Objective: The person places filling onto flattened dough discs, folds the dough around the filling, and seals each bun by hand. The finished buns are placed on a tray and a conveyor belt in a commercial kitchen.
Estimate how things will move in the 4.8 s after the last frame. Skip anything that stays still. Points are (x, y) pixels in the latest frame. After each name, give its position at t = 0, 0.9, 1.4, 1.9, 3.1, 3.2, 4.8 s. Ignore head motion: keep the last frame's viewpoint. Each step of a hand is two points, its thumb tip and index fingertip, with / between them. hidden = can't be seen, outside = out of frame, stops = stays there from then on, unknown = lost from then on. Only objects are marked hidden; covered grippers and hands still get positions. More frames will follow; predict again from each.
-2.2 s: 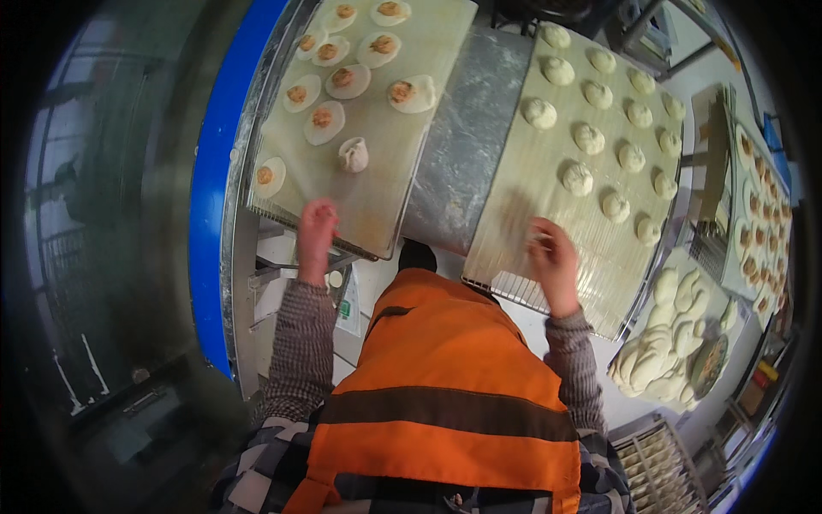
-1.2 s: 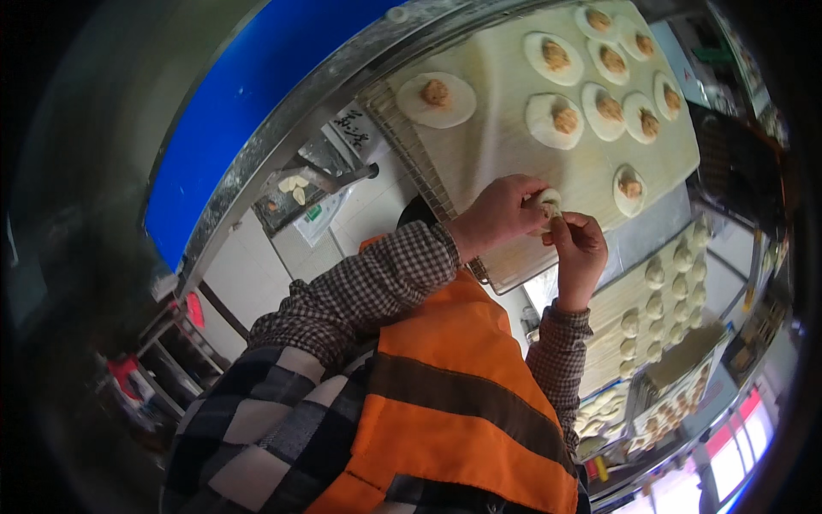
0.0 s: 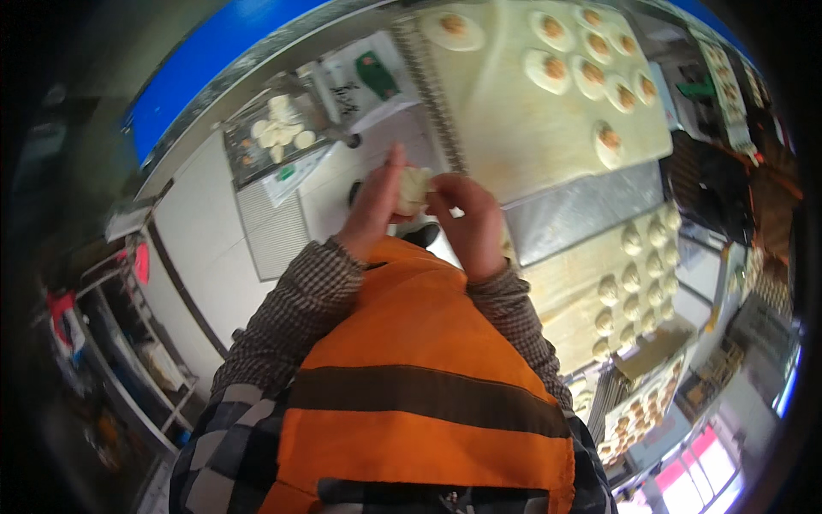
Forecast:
pleated dough bun: (411, 190) (327, 162) (369, 183) (488, 252) hidden hidden hidden
left hand: (388, 146)/(418, 176) (316, 117)/(348, 144) (373, 124)/(386, 168) (505, 199)/(505, 235) (274, 300)/(280, 303) (273, 302)/(279, 304) (264, 184)/(265, 183)
right hand: (433, 196)/(435, 187) (354, 174)/(355, 161) (374, 201)/(384, 189) (490, 265)/(508, 255) (330, 200)/(332, 193) (306, 199)/(310, 193) (272, 164)/(274, 163)

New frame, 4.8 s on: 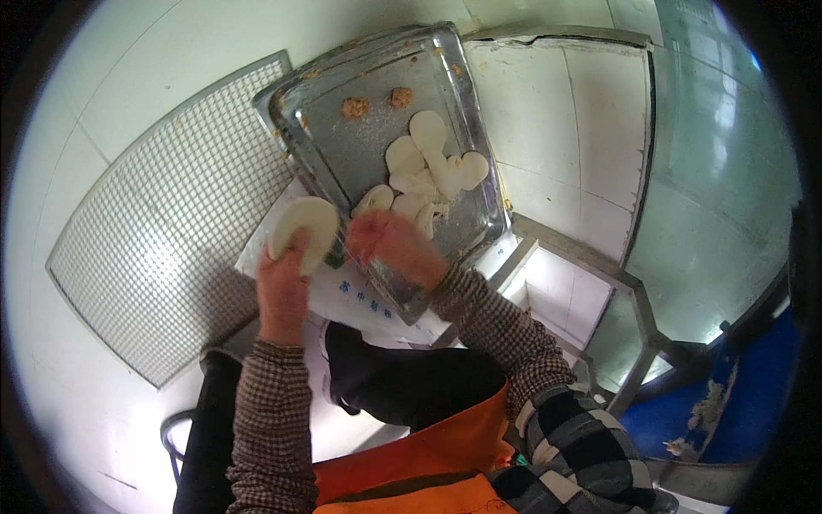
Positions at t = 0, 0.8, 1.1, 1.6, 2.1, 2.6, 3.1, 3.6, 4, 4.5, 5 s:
white dough wrapper: (303, 231) (361, 114) (337, 104) (371, 128) (309, 155) (371, 196) (348, 190) (343, 262) outside hidden outside
white dough wrapper: (428, 131) (420, 129) (463, 92) (410, 97) (435, 188) (443, 213) (506, 266) (445, 306) outside outside outside
ball of meat filling: (355, 108) (355, 108) (355, 108) (355, 108) (355, 108) (348, 152) (342, 207) (337, 271) outside hidden outside
ball of meat filling: (401, 98) (401, 98) (401, 98) (404, 106) (442, 186) (453, 213) (519, 271) (458, 306) outside outside outside
left hand: (315, 242)/(305, 221) (346, 117)/(354, 95) (336, 114)/(335, 91) (357, 136)/(365, 113) (311, 175)/(305, 144) (366, 203)/(366, 188) (362, 216)/(364, 198) (321, 250)/(335, 237) outside unknown
right hand: (368, 232)/(363, 226) (429, 133)/(438, 133) (456, 103)/(464, 101) (410, 107)/(417, 93) (452, 190)/(438, 172) (464, 218)/(446, 202) (533, 283)/(507, 255) (484, 317)/(450, 291) (411, 511)/(370, 476) outside outside

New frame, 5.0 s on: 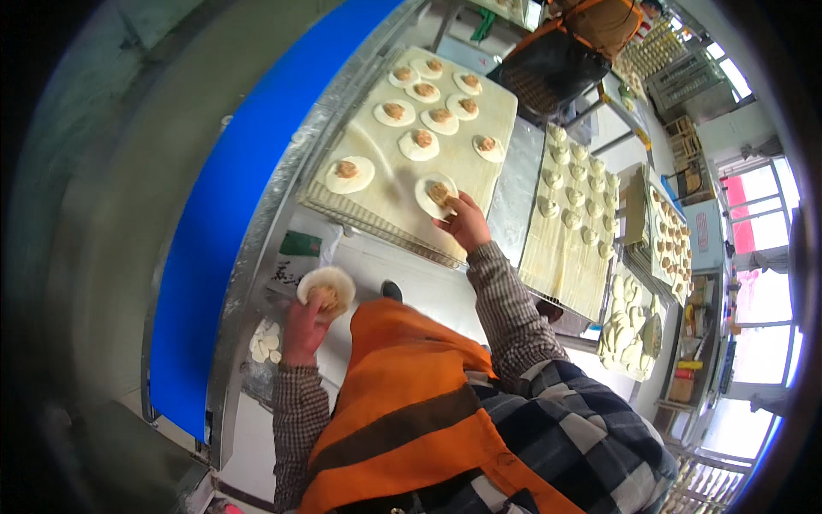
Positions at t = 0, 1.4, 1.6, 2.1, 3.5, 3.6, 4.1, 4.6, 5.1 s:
white dough wrapper: (326, 293) (518, 244) (537, 248) (576, 272) (595, 286) (594, 289) (603, 286) stops
ball of meat filling: (324, 297) (482, 260) (495, 259) (530, 278) hidden hidden hidden hidden hidden
left hand: (313, 296)/(321, 283) (506, 249)/(510, 251) (515, 252)/(512, 253) (554, 273)/(548, 269) (562, 282)/(560, 277) (556, 284)/(556, 279) (576, 282)/(574, 281) (586, 265)/(578, 276) (592, 266)/(579, 281)
right hand: (450, 204)/(445, 193) (510, 261)/(514, 256) (529, 268)/(531, 264) (555, 282)/(555, 281) (579, 291)/(578, 288) (581, 291)/(582, 287) stops

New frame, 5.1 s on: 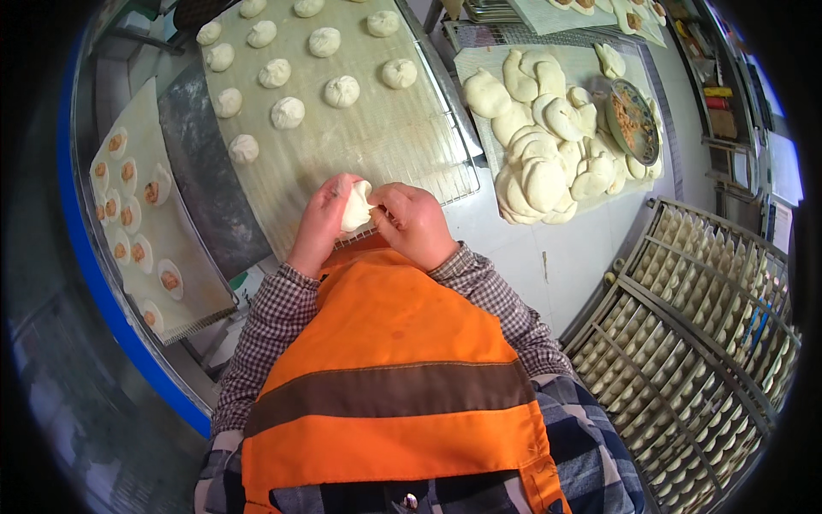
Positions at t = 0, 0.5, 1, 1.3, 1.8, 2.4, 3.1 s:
white dough wrapper: (356, 206) (360, 211) (358, 210) (358, 215) (373, 209) (424, 150) (368, 144)
white dough wrapper: (169, 279) (169, 279) (169, 279) (169, 279) (169, 279) (169, 279) (184, 260)
ball of meat filling: (169, 279) (169, 279) (169, 279) (169, 279) (169, 279) (169, 279) (182, 262)
left hand: (337, 171)/(362, 185) (351, 171)/(374, 189) (354, 168)/(374, 183) (359, 168)/(377, 197) (376, 167)/(395, 186) (404, 122)/(430, 116) (192, 260)/(178, 266)
right hand: (380, 203)/(378, 192) (381, 209)/(382, 197) (379, 217)/(382, 205) (383, 224)/(379, 205) (395, 217)/(397, 202) (433, 171)/(441, 136) (330, 179)/(322, 163)

